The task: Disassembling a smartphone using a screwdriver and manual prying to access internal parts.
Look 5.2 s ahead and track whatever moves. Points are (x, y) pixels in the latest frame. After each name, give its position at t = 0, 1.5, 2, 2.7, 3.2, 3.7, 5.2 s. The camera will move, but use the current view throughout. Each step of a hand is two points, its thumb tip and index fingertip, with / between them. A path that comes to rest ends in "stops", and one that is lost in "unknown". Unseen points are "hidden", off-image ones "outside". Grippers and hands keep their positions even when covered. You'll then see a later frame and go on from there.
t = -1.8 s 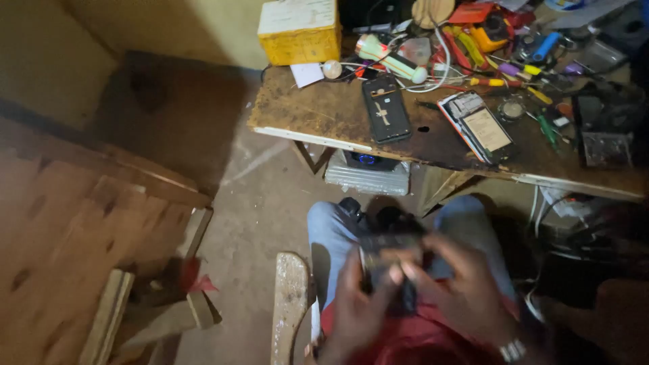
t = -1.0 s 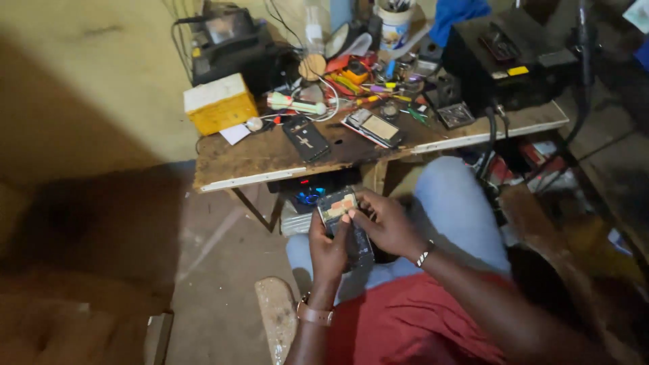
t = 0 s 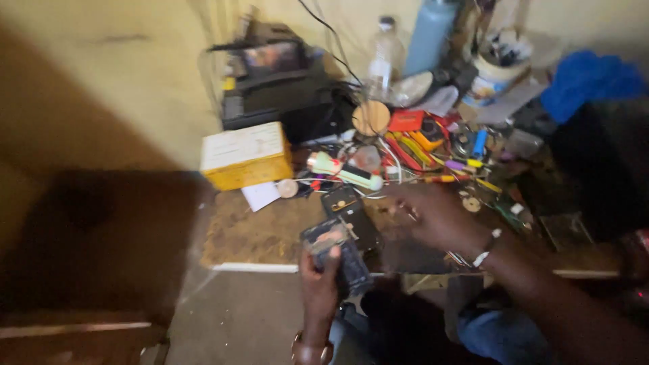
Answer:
opened smartphone with exposed battery and board: (337, 255) hidden hidden (313, 248) (331, 240) (335, 255) (339, 257)
stack of red and white phone parts: hidden (479, 159) (594, 115) (586, 110) (574, 103) hidden hidden
right hand: (394, 209)/(380, 197) (460, 185)/(491, 173) (569, 128)/(621, 124) (565, 139)/(637, 102) (356, 200)/(357, 174) (353, 238)/(346, 236) (363, 240)/(359, 241)

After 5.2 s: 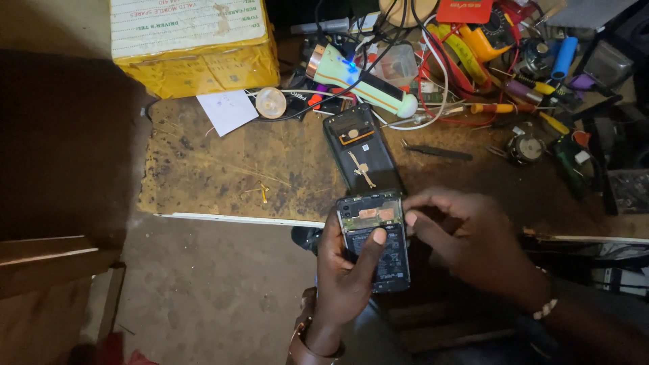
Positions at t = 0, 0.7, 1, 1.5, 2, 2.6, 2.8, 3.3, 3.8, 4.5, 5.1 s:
left hand: (379, 229)/(372, 205) (369, 226)/(361, 204) (367, 228)/(360, 204) (367, 229)/(358, 204) (365, 228)/(356, 202) (367, 229)/(359, 203) (368, 230)/(361, 205) (372, 233)/(364, 213) (377, 237)/(366, 226) (376, 236)/(364, 215) (382, 240)/(375, 223)
right hand: (411, 218)/(402, 216) (398, 226)/(390, 214) (398, 226)/(392, 215) (398, 223)/(388, 214) (399, 224)/(392, 215) (405, 214)/(402, 199) (400, 216)/(393, 206) (400, 221)/(397, 213) (400, 222)/(402, 219) (404, 222)/(405, 219) (396, 232)/(398, 230)

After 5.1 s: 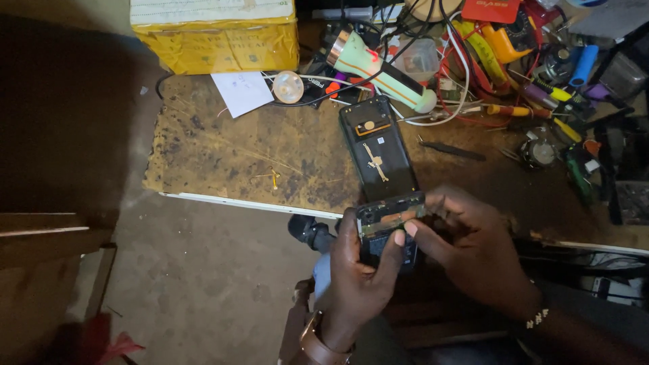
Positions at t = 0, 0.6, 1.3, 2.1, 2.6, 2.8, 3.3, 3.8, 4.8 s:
opened smartphone with exposed battery and board: (389, 232) (391, 234) (382, 230) (443, 272) (420, 292) (421, 294) (409, 261) (401, 247) (385, 241)
thin metal bracket: (375, 162) (375, 162) (375, 162) (375, 162) (375, 158) (372, 160) (428, 142) (420, 220) (390, 213)
left hand: (400, 233)/(391, 216) (401, 235)/(393, 213) (360, 214)/(352, 182) (442, 245)/(435, 197) (439, 265)/(449, 259) (437, 266)/(449, 257) (407, 233)/(419, 219) (412, 229)/(407, 203) (378, 210)/(392, 198)
right hand: (409, 227)/(411, 225) (406, 233)/(411, 225) (417, 215)/(408, 184) (514, 129)/(509, 114) (376, 171)/(392, 175) (381, 173)/(391, 177) (430, 161)/(442, 163) (440, 227)/(435, 225) (466, 194)/(426, 189)

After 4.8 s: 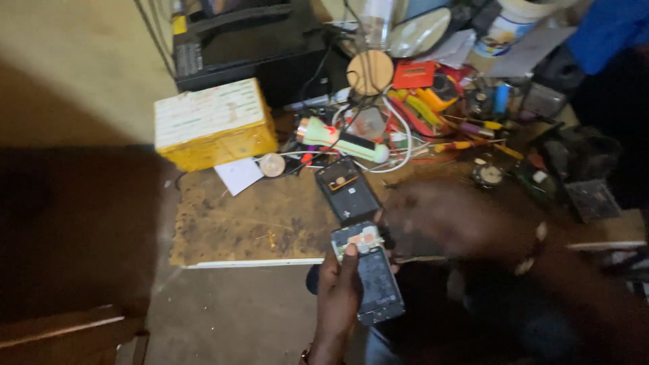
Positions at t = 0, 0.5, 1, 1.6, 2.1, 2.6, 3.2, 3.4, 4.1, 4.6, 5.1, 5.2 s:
opened smartphone with exposed battery and board: (367, 273) (368, 269) (367, 273) (365, 271) (362, 271) (362, 272) (362, 271) (362, 271) (360, 264) (356, 259) (358, 267) (358, 268)
green-handled screwdriver: (532, 188) hidden hidden (378, 264) (375, 262) (373, 263) (372, 265) (373, 265) hidden hidden (350, 261) hidden
left hand: (353, 246)/(368, 235) (352, 243)/(361, 232) (354, 246)/(347, 218) (351, 247)/(344, 215) (348, 247)/(342, 215) (349, 247)/(342, 215) (347, 246)/(341, 215) (348, 247)/(342, 214) (348, 250)/(338, 217) (354, 254)/(336, 218) stops
right hand: (401, 221)/(381, 223) (529, 153)/(522, 150) (560, 155)/(566, 167) (377, 279)/(369, 262) (374, 279)/(369, 262) (371, 280)/(366, 265) (373, 284)/(366, 266) (373, 284)/(366, 266) (363, 295)/(351, 270) (367, 284)/(356, 273) (359, 267)/(338, 252) (362, 271)/(342, 258)

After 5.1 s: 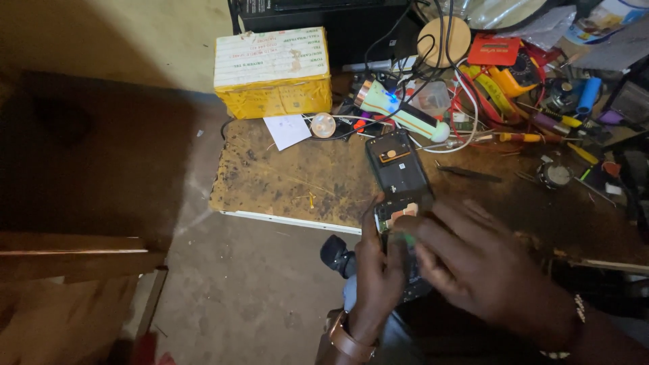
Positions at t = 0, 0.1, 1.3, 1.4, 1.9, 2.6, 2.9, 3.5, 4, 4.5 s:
opened smartphone with exposed battery and board: (404, 247) (404, 249) (405, 245) (405, 245) (400, 251) (384, 240) (388, 242) (414, 252) stops
thin metal bracket: hidden hidden (406, 224) (404, 224) (399, 226) (375, 215) (380, 217) (413, 232) (412, 223) (413, 226)
green-handled screwdriver: (406, 239) hidden hidden hidden (485, 186) (463, 191) (466, 194) (460, 193) stops
left hand: (394, 228)/(381, 193) (395, 231)/(382, 194) (392, 224)/(384, 194) (396, 225)/(386, 194) (389, 222)/(387, 199) (366, 214)/(368, 204) (371, 217)/(369, 200) (401, 227)/(397, 196) (396, 238)/(395, 196) (398, 240)/(393, 192)
right hand: (416, 247)/(396, 228) (418, 251)/(399, 234) (411, 253)/(413, 244) (412, 255)/(408, 239) (482, 198)/(474, 171) (467, 197)/(465, 186) (458, 208)/(457, 183) (437, 244)/(434, 223) (439, 229)/(437, 231) (437, 227)/(437, 232)

